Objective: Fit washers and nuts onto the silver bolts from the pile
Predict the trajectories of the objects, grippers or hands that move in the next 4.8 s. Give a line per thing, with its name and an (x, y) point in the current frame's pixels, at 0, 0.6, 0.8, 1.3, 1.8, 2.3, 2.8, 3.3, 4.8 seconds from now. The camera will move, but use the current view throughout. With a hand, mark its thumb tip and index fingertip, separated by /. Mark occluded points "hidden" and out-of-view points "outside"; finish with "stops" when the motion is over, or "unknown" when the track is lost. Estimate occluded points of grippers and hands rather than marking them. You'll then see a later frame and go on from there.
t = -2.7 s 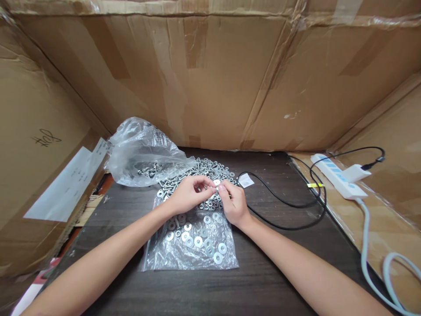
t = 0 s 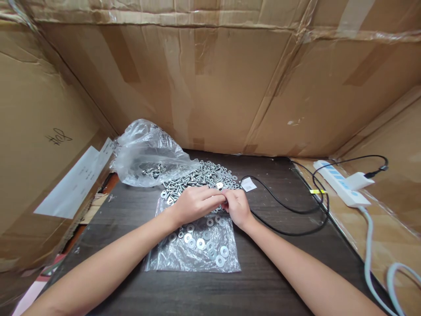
left hand: (220, 202)/(224, 201) (218, 191)/(218, 187) (222, 192)/(219, 191) (218, 194)/(217, 190) (219, 200)/(223, 198) (219, 193)/(218, 191) (217, 200)/(223, 200) (222, 199)/(224, 202) (219, 197)/(223, 196)
right hand: (222, 190)/(224, 207) (221, 191)/(221, 198) (223, 193)/(223, 193) (220, 190)/(217, 192) (223, 188)/(227, 204) (220, 192)/(220, 193) (222, 187)/(227, 206) (222, 193)/(225, 197) (222, 187)/(226, 207)

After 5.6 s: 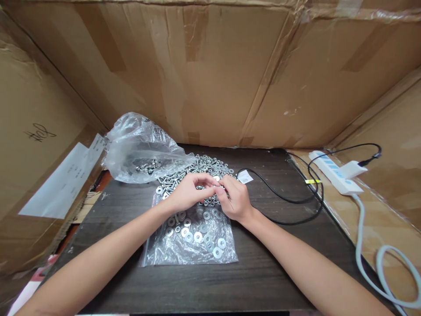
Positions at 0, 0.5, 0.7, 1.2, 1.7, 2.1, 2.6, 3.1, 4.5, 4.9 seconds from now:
right hand: (218, 186)/(218, 193) (215, 182)/(222, 202) (222, 179)/(226, 198) (218, 186)/(219, 183) (216, 189)/(216, 184) (218, 186)/(219, 188) (215, 188)/(214, 185) (215, 189)/(210, 187) (213, 191)/(210, 185) (214, 186)/(212, 182)

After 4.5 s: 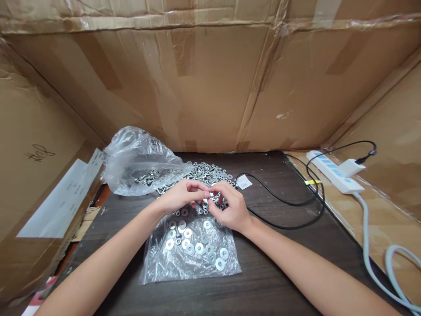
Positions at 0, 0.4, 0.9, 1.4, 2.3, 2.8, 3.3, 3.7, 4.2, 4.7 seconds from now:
small silver bolt with nut: (211, 194) (213, 191) (216, 195) (217, 197) (219, 199) (216, 195) (214, 192) (217, 198) (215, 191) (215, 199)
left hand: (211, 196)/(211, 195) (214, 191)/(211, 194) (214, 196)/(215, 195) (215, 205)/(217, 204) (215, 200)/(220, 197) (214, 202)/(217, 199) (213, 194)/(215, 193) (214, 202)/(219, 199) (215, 194)/(214, 192) (214, 200)/(217, 198)
right hand: (212, 200)/(208, 194) (212, 195)/(211, 190) (218, 194)/(217, 202) (216, 194)/(223, 211) (220, 188)/(223, 205) (214, 189)/(222, 207) (212, 196)/(215, 198) (219, 191)/(224, 207) (218, 190)/(218, 198) (218, 190)/(223, 208)

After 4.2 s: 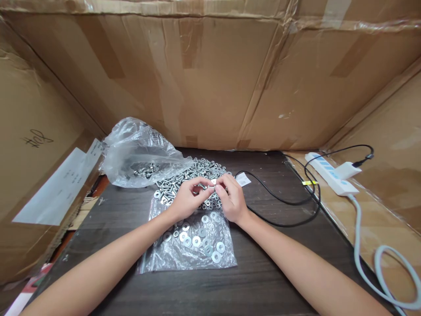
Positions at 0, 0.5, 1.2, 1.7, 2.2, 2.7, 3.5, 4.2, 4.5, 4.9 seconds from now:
small silver bolt with nut: (214, 186) (214, 194) (215, 189) (215, 188) (216, 187) (217, 195) (215, 187) (216, 192) (216, 194) (217, 186)
left hand: (214, 189)/(213, 187) (213, 195)/(216, 193) (214, 190)/(215, 189) (212, 197)/(216, 194) (213, 189)/(214, 187) (214, 196)/(219, 193) (215, 188)/(217, 191) (212, 196)/(217, 197) (213, 193)/(218, 193) (216, 190)/(217, 191)
right hand: (217, 185)/(217, 193) (217, 185)/(221, 203) (214, 189)/(216, 193) (215, 183)/(220, 203) (214, 191)/(212, 189) (220, 184)/(222, 203) (212, 189)/(214, 191) (214, 184)/(220, 204) (218, 181)/(219, 201) (216, 189)/(216, 192)

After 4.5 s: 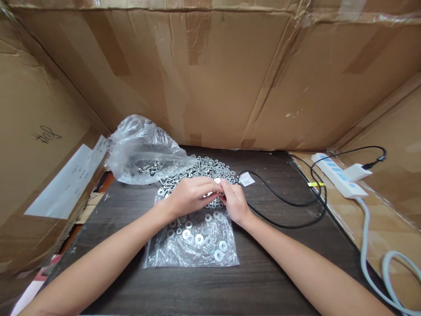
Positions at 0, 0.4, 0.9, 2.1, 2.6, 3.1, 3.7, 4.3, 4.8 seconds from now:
left hand: (218, 192)/(222, 192) (220, 188)/(221, 190) (215, 194)/(220, 194) (220, 190)/(220, 190) (215, 193)/(219, 190) (217, 196)/(218, 194) (217, 189)/(217, 188) (217, 195)/(209, 207) (219, 188)/(220, 187)
right hand: (223, 180)/(223, 199) (220, 188)/(220, 190) (219, 183)/(223, 202) (219, 186)/(219, 195) (220, 182)/(221, 200) (218, 183)/(224, 203) (224, 180)/(223, 199) (216, 198)/(217, 200) (223, 183)/(224, 198)

